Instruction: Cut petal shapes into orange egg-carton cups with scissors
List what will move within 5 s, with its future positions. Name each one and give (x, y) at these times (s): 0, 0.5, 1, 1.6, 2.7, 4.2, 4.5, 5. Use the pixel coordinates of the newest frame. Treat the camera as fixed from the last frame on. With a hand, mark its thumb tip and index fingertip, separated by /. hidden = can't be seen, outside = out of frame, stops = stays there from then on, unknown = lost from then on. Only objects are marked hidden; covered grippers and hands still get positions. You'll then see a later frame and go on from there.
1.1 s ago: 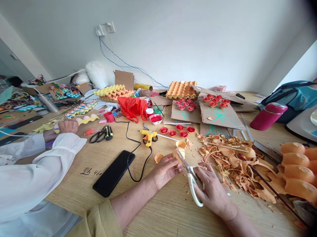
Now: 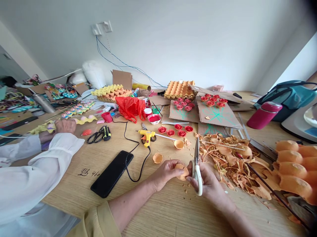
white-handled scissors: (197, 165) (200, 161) (188, 168) (187, 167) (188, 169) (188, 171) (188, 169) (195, 163)
orange egg-carton cup: (182, 171) (182, 170) (175, 158) (175, 157) (178, 164) (173, 160) (174, 159) (179, 167)
left hand: (186, 172)/(184, 174) (187, 172)/(181, 170) (178, 158)/(177, 156) (176, 157)/(175, 155) (182, 165)/(182, 163) (177, 163)/(180, 165) (177, 162)/(177, 163) (183, 170)/(178, 161)
right hand: (185, 180)/(190, 173) (190, 172)/(193, 168) (186, 175)/(192, 181) (187, 176)/(192, 178) (188, 180)/(193, 179) (188, 180)/(195, 184) (188, 176)/(194, 181) (189, 170)/(192, 172)

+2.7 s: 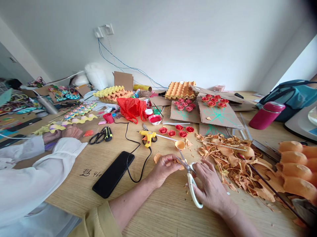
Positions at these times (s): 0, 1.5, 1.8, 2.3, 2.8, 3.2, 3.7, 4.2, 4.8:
white-handled scissors: (189, 170) (189, 172) (189, 170) (197, 164) (200, 160) (204, 158) (202, 161) (188, 169) (187, 169)
orange egg-carton cup: (179, 165) (174, 160) (175, 160) (180, 168) (183, 172) (185, 165) (183, 162) (175, 154) (175, 155)
left hand: (183, 165)/(183, 164) (179, 164)/(181, 166) (178, 163)/(178, 164) (184, 171)/(179, 161) (188, 187)/(189, 161) (187, 171)/(186, 156) (186, 170)/(186, 165) (177, 159)/(174, 161) (178, 160)/(177, 161)
right hand: (190, 181)/(194, 180) (189, 181)/(197, 185) (189, 177)/(196, 182) (191, 171)/(194, 173) (189, 174)/(193, 167) (190, 173)/(194, 164) (191, 172)/(193, 169) (184, 178)/(190, 183) (184, 181)/(188, 183)

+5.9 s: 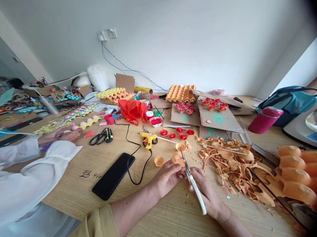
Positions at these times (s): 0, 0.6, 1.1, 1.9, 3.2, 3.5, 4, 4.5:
white-handled scissors: (189, 175) (189, 175) (189, 174) (188, 173) (193, 174) (194, 171) (194, 169) (191, 168)
orange egg-carton cup: (178, 159) (178, 158) (177, 156) (174, 155) (179, 167) (181, 170) (181, 164) (178, 161)
left hand: (182, 166)/(181, 166) (181, 165)/(180, 164) (180, 163)/(178, 163) (179, 162)/(179, 158) (179, 163)/(182, 156) (181, 166)/(186, 161) (181, 162)/(178, 162) (180, 160)/(177, 160)
right hand: (187, 184)/(185, 186) (188, 184)/(189, 189) (188, 184)/(191, 191) (186, 183)/(193, 191) (199, 176)/(192, 190) (200, 173)/(192, 188) (190, 176)/(195, 184) (194, 178)/(197, 177)

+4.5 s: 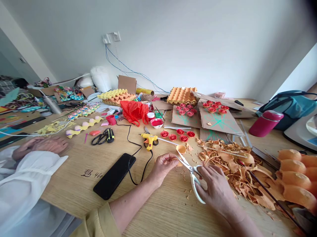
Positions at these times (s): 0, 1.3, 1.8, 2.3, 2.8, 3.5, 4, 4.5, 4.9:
white-handled scissors: (192, 170) (191, 173) (191, 175) (191, 175) (192, 171) (201, 168) (197, 168) (208, 162) (211, 163)
orange egg-carton cup: (179, 162) (182, 168) (183, 168) (180, 165) (180, 166) (185, 179) (185, 180) (189, 170) (191, 165)
left hand: (180, 161)/(178, 161) (184, 167)/(186, 167) (184, 167)/(186, 168) (184, 168)/(184, 169) (182, 165)/(180, 166) (187, 181)/(182, 179) (189, 181)/(188, 178) (190, 178)/(192, 171) (194, 171)/(192, 168)
right hand: (194, 180)/(197, 179) (191, 184)/(196, 184) (191, 185)/(197, 188) (191, 186)/(196, 188) (193, 178)/(200, 186) (192, 178)/(193, 172) (187, 183)/(191, 178) (193, 176)/(197, 169) (197, 173)/(200, 168)

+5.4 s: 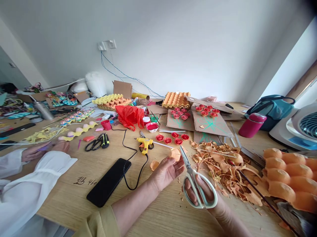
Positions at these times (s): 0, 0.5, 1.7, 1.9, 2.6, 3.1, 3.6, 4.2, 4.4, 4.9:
white-handled scissors: (191, 172) (190, 174) (188, 175) (188, 175) (188, 175) (189, 175) (189, 175) (188, 176) (188, 176) (199, 167)
orange egg-carton cup: (175, 155) (176, 157) (178, 160) (178, 160) (178, 161) (178, 161) (176, 159) (175, 158) (175, 158) (180, 162)
left hand: (176, 160)/(178, 157) (176, 162)/(174, 163) (180, 165)/(178, 167) (181, 165)/(179, 167) (181, 166)/(182, 168) (181, 166)/(182, 168) (180, 165)/(179, 165) (179, 163)/(178, 162) (179, 163)/(178, 161) (183, 169)/(183, 164)
right hand: (196, 174)/(186, 188) (185, 180)/(191, 187) (185, 182)/(189, 188) (185, 184)/(190, 189) (186, 185)/(188, 189) (187, 183)/(192, 190) (188, 184)/(190, 191) (187, 184)/(189, 191) (187, 184)/(190, 192) (188, 177)/(190, 176)

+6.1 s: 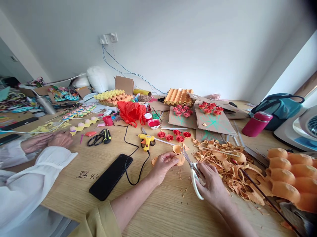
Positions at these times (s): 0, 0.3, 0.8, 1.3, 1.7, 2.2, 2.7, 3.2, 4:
orange egg-carton cup: (180, 159) (177, 159) (180, 162) (180, 164) (181, 165) (180, 165) (177, 163) (176, 163) (181, 171)
left hand: (180, 159)/(178, 159) (179, 158)/(178, 157) (182, 161)/(182, 161) (184, 165)/(185, 163) (184, 166)/(186, 165) (186, 166)/(186, 167) (183, 169)/(184, 168) (180, 167)/(183, 167) (185, 173)/(182, 166)
right hand: (191, 176)/(197, 179) (192, 176)/(196, 177) (191, 177)/(195, 178) (191, 180)/(194, 177) (191, 181)/(195, 182) (190, 182)/(196, 185) (190, 182)/(195, 183) (189, 182)/(197, 185) (191, 174)/(192, 172)

